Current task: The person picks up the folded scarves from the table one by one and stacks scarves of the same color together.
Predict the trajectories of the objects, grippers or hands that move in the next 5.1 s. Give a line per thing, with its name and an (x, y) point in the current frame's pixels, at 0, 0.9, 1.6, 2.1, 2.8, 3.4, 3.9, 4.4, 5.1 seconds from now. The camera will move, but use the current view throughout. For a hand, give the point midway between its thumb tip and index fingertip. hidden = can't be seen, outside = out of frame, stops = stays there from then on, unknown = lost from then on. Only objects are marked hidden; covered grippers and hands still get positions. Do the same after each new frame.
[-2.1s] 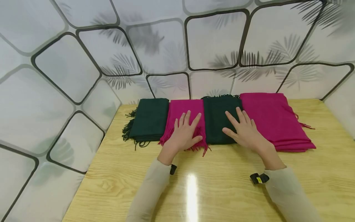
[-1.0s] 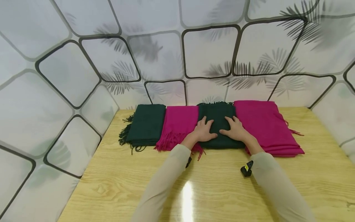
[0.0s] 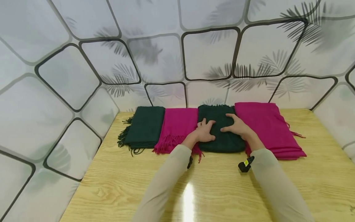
dark green folded scarf: (220, 128) (222, 129) (222, 129) (221, 129) (220, 129) (216, 129) (208, 138) (195, 152) (178, 169)
left hand: (215, 128) (213, 124) (217, 124) (218, 123) (214, 120) (208, 120) (199, 129) (187, 142) (169, 159)
right hand: (223, 121) (225, 121) (226, 122) (225, 120) (227, 120) (224, 120) (216, 129) (203, 142) (183, 159)

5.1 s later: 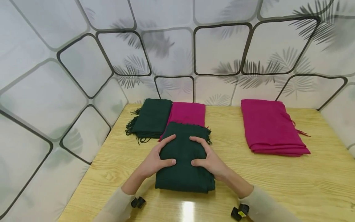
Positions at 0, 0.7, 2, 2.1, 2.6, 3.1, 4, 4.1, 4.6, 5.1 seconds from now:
dark green folded scarf: (185, 157) (169, 176) (170, 166) stops
left hand: (176, 147) (163, 167) (165, 158) (164, 159) (167, 167) (167, 167) (171, 129) (173, 124) (178, 114) (180, 114)
right hand: (190, 149) (173, 171) (174, 160) (174, 163) (175, 168) (175, 168) (194, 139) (197, 132) (202, 116) (199, 115)

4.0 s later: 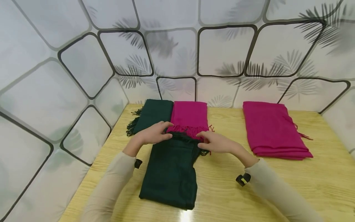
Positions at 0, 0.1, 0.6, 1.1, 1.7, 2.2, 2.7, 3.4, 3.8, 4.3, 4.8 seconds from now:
magenta scarf with fringe: (189, 120) (189, 120) (189, 120) (190, 120) (192, 118) (193, 118) (195, 118) (204, 111) (210, 115) (216, 125) (216, 138)
left hand: (173, 131) (175, 126) (180, 116) (181, 115) (186, 114) (189, 115) (191, 111) (197, 101) (202, 102) (206, 110) (204, 122)
right hand: (197, 141) (200, 134) (204, 118) (201, 117) (200, 116) (201, 118) (203, 112) (214, 102) (221, 103) (227, 110) (227, 120)

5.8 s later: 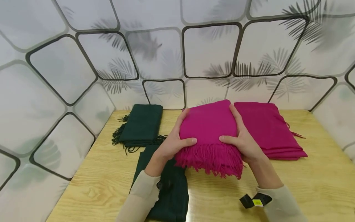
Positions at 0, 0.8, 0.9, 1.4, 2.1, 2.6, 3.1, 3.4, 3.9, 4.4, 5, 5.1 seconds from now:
magenta scarf with fringe: (210, 138) (219, 146) (220, 148) (220, 157) (217, 168) (216, 177) (217, 179) stops
left hand: (193, 122) (208, 137) (209, 139) (208, 149) (207, 159) (205, 167) (204, 172) (204, 172) (204, 178) (202, 177) stops
right hand: (226, 120) (236, 135) (236, 137) (235, 147) (229, 158) (227, 165) (228, 166) (229, 167) (230, 173) (232, 174) (227, 179) (228, 178)

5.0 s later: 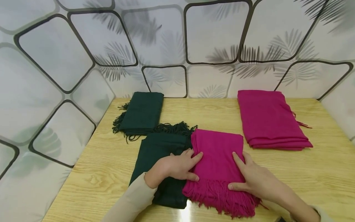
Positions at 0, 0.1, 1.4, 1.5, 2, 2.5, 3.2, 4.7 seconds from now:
left hand: (201, 166) (201, 165) (201, 161) (201, 162) (202, 163) (202, 163) (205, 158) (259, 116)
right hand: (229, 169) (229, 168) (231, 162) (231, 162) (231, 163) (233, 163) (240, 153) (270, 117)

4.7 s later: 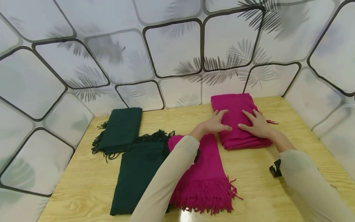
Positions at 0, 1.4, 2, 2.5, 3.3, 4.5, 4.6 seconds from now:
larger magenta folded scarf: (239, 121) (239, 125) (240, 124) (235, 117) (217, 118) (194, 154) (194, 156)
left hand: (230, 119) (235, 120) (235, 115) (231, 108) (211, 109) (189, 142) (188, 145)
right hand: (241, 119) (241, 113) (243, 106) (241, 99) (222, 101) (201, 134) (201, 137)

